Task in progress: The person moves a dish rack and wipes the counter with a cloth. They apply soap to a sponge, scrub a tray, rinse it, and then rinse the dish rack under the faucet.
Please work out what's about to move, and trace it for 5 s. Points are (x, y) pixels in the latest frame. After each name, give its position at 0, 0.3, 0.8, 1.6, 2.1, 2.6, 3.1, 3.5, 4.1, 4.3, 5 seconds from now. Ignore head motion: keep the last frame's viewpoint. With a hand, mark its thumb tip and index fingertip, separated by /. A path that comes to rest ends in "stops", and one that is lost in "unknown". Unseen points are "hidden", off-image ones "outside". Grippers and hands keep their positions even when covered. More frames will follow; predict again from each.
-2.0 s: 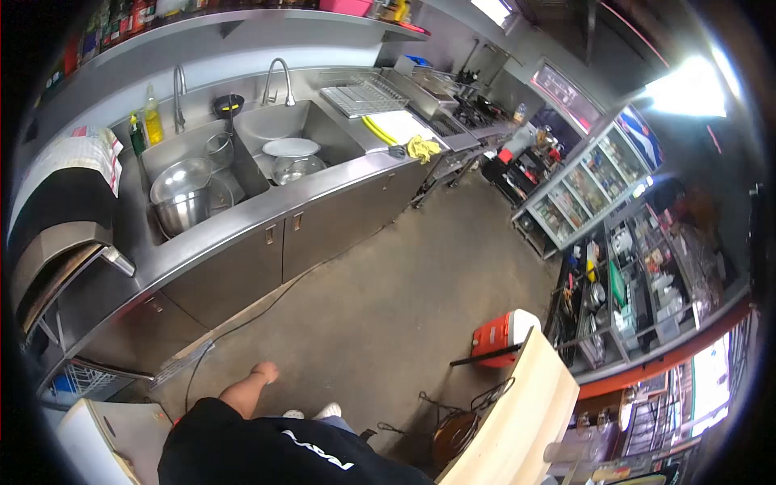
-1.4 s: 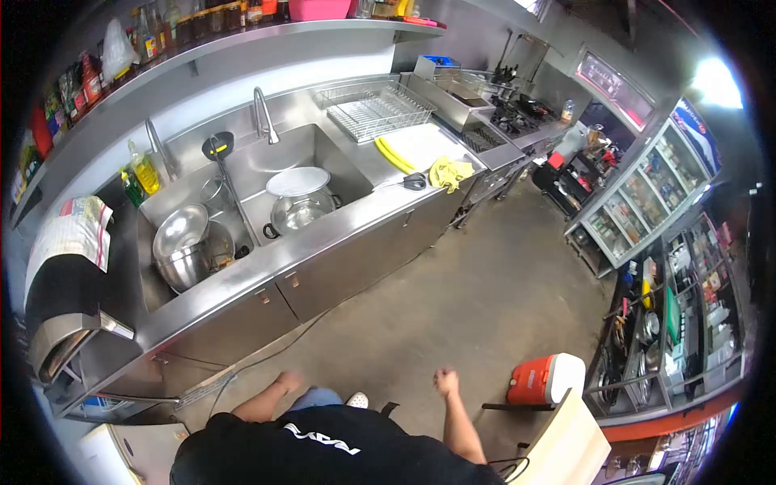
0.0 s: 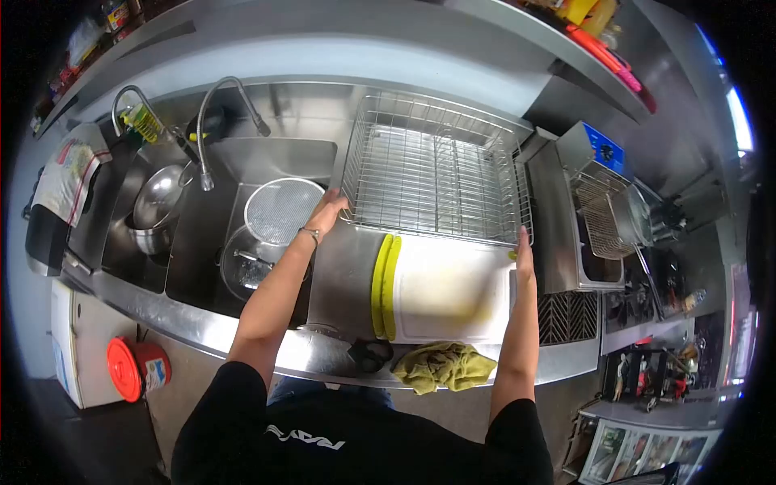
wire dish rack: (436, 172) (399, 169) (344, 168) (302, 161) (298, 153) (290, 149) (281, 144) (294, 144) (362, 171) (375, 175) (432, 193)
flat metal drip tray: (434, 182) (399, 176) (346, 174) (305, 173) (304, 167) (298, 158) (292, 151) (301, 151) (356, 177) (367, 181) (431, 195)
left hand: (344, 200)/(336, 190) (304, 199)/(302, 192) (246, 206)/(269, 200) (239, 234)/(265, 223) (240, 236)/(263, 223) (240, 237)/(266, 223) (237, 238)/(268, 222) (238, 239)/(267, 223) (246, 227)/(267, 216) (258, 219)/(277, 209) (317, 174)/(339, 191)
right hand: (524, 227)/(517, 227) (490, 220)/(483, 216) (442, 212)/(449, 201) (402, 157)/(417, 146) (364, 141)/(392, 132) (310, 133)/(358, 117) (273, 132)/(337, 106) (286, 138)/(345, 108) (449, 198)/(450, 189) (468, 209)/(462, 200) (454, 374)/(476, 351)

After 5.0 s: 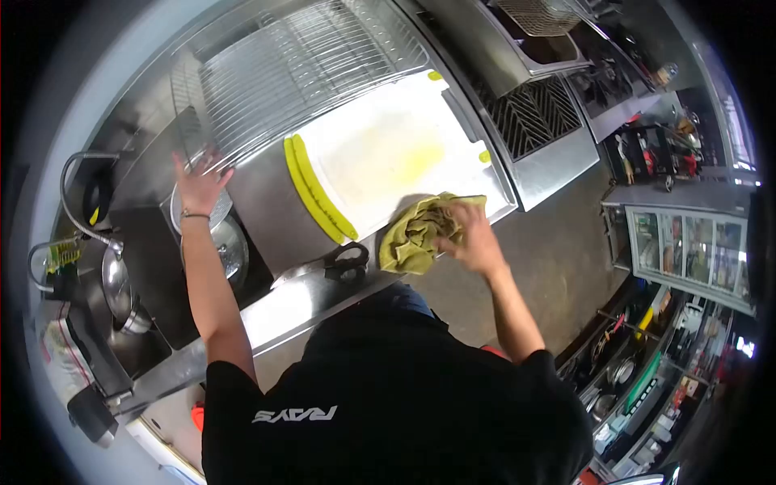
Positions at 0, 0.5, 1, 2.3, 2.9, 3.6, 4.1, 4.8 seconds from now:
wire dish rack: (297, 73) (289, 72) (290, 64) (201, 112) (205, 108) (207, 110) (206, 105) (232, 90)
flat metal drip tray: (297, 75) (290, 77) (292, 69) (202, 117) (208, 108) (207, 112) (210, 107) (226, 95)
yellow-green cloth: (422, 230) (482, 192) (477, 175) (391, 34) (362, 9) (328, 64) outside (373, 59)
left hand: (178, 152)/(212, 144) (217, 165)/(223, 163) (189, 191)/(200, 188) (125, 221)/(152, 196) (129, 220)/(155, 194) (132, 223)/(156, 197) (133, 223)/(158, 198) (140, 193)/(165, 175)
right hand: (438, 239)/(447, 201) (496, 202)/(496, 193) (502, 167)/(488, 159) (379, 18)/(391, 3) (348, 0)/outside (339, 49)/(318, 44) outside (382, 60)/(371, 44)

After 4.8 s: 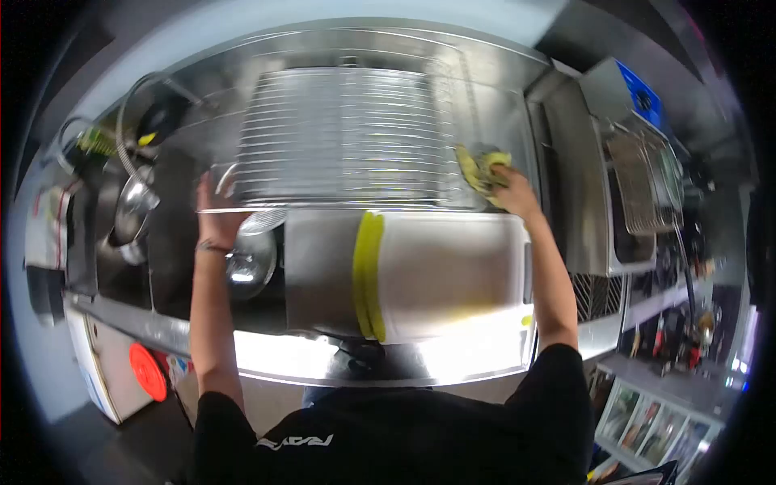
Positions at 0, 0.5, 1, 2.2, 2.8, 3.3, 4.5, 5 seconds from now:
wire dish rack: (346, 131) (440, 130) (456, 135) (424, 161) (471, 282) (462, 271) (500, 252) (498, 248)
flat metal drip tray: (339, 137) (432, 142) (456, 151) (430, 146) (430, 146) (425, 133) (227, 242) (215, 234)
yellow-green cloth: (485, 172) (586, 226) (498, 304) stops
left hand: (201, 173)/(235, 167) (307, 152)/(335, 161) (348, 165)/(339, 148) (295, 244)/(291, 217) (350, 337)/(355, 315) (334, 144)/(323, 149) (205, 280)/(209, 278) (191, 277)/(195, 270)
right hand: (495, 185)/(493, 161) (612, 225)/(605, 202) (520, 307)/(520, 289) (516, 253)/(549, 241) (517, 387)/(553, 384) (510, 383)/(544, 377) (545, 355)/(557, 352) (533, 358)/(531, 344)

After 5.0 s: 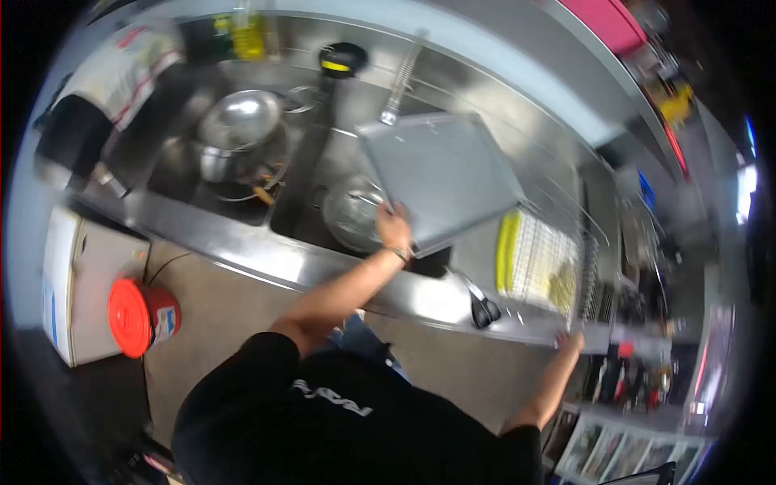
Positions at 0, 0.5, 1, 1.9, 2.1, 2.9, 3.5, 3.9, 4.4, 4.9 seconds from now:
flat metal drip tray: (439, 176) (447, 163) (372, 167) (356, 201) (360, 203) (383, 180) (381, 174) (376, 169) stops
yellow dish soap bottle: (249, 34) (249, 34) (249, 34) (249, 34) (249, 34) (249, 34) (247, 32) (225, 39) (251, 180) (302, 196)
small translucent bottle cap: hidden hidden hidden hidden hidden outside hidden hidden hidden (264, 131)
left hand: (396, 199)/(392, 197) (405, 190)/(402, 182) (328, 201)/(323, 192) (326, 220)/(316, 215) (335, 224)/(321, 217) (218, 74)/(220, 75) outside outside/(209, 9) (212, 85)/(202, 109) (274, 123)/(277, 126)
right hand: (577, 326)/(571, 322) (574, 323)/(571, 322) (583, 313)/(591, 328) (373, 129)/(373, 126) (357, 147)/(353, 154) (359, 191)/(365, 190) (363, 202)/(376, 184) (358, 177)/(371, 159) (230, 187)/(246, 137) (281, 203)/(311, 169)

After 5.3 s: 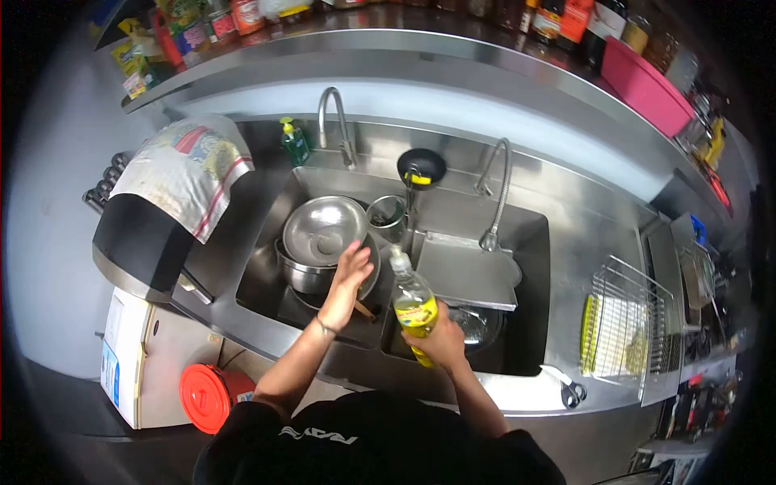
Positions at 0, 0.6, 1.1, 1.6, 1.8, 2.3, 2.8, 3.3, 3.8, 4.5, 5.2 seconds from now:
yellow dish soap bottle: (415, 309) (408, 305) (461, 325) (468, 321) (477, 326) (475, 325) (477, 334) (470, 327) (416, 322) (402, 316) (422, 321)
small translucent bottle cap: (399, 258) (289, 246) hidden hidden hidden hidden hidden hidden hidden (352, 282) (402, 268)
left hand: (363, 265)/(356, 240) (354, 231)/(351, 221) (349, 319)/(351, 314) (327, 307)/(324, 309) (332, 300)/(330, 292) (335, 290)/(333, 288) (322, 281)/(317, 284) (326, 281)/(321, 282) (346, 281)/(344, 289) (354, 255)/(345, 274) (412, 284)/(412, 260)
right hand: (405, 332)/(435, 298) (405, 323)/(431, 289) (432, 332)/(450, 305) (434, 321)/(457, 297) (443, 328)/(468, 301) (444, 321)/(471, 298) (449, 332)/(475, 309) (445, 328)/(466, 304) (416, 338)/(427, 293) (418, 346)/(423, 294) (427, 348)/(437, 299)

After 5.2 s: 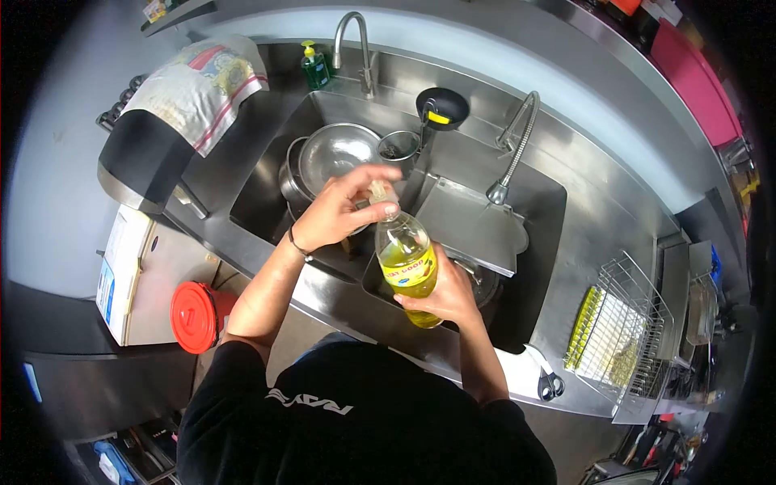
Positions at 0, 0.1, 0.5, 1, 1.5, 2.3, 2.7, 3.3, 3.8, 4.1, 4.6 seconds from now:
yellow dish soap bottle: (407, 263) (405, 260) (411, 249) (384, 258) (346, 199) (336, 58) (325, 64) stops
small translucent bottle cap: (381, 190) (388, 189) (404, 168) (353, 143) (320, 130) (325, 22) (313, 26) stops
green soap bottle with yellow pump: (314, 68) (314, 68) (314, 68) (314, 68) (309, 63) (267, 120) (264, 146) (383, 190) (401, 273) (403, 294) (437, 320)
left hand: (393, 214)/(399, 186) (391, 197)/(393, 153) (398, 171)/(393, 147) (375, 142)/(391, 151) (319, 69)/(291, 64) (270, 116)/(258, 109) (267, 139)/(257, 134) (355, 131)/(357, 115) (412, 237)/(416, 237) (422, 280)/(433, 271) (407, 103)/(405, 107)
right hand: (402, 292)/(424, 240) (395, 290)/(420, 237) (395, 277)/(419, 229) (375, 278)/(379, 223) (324, 214)/(348, 174) (319, 64)/(345, 47) (284, 89)/(302, 84) (409, 193)/(387, 189) (389, 280)/(408, 248) (382, 297)/(401, 274) (447, 305)/(449, 302)

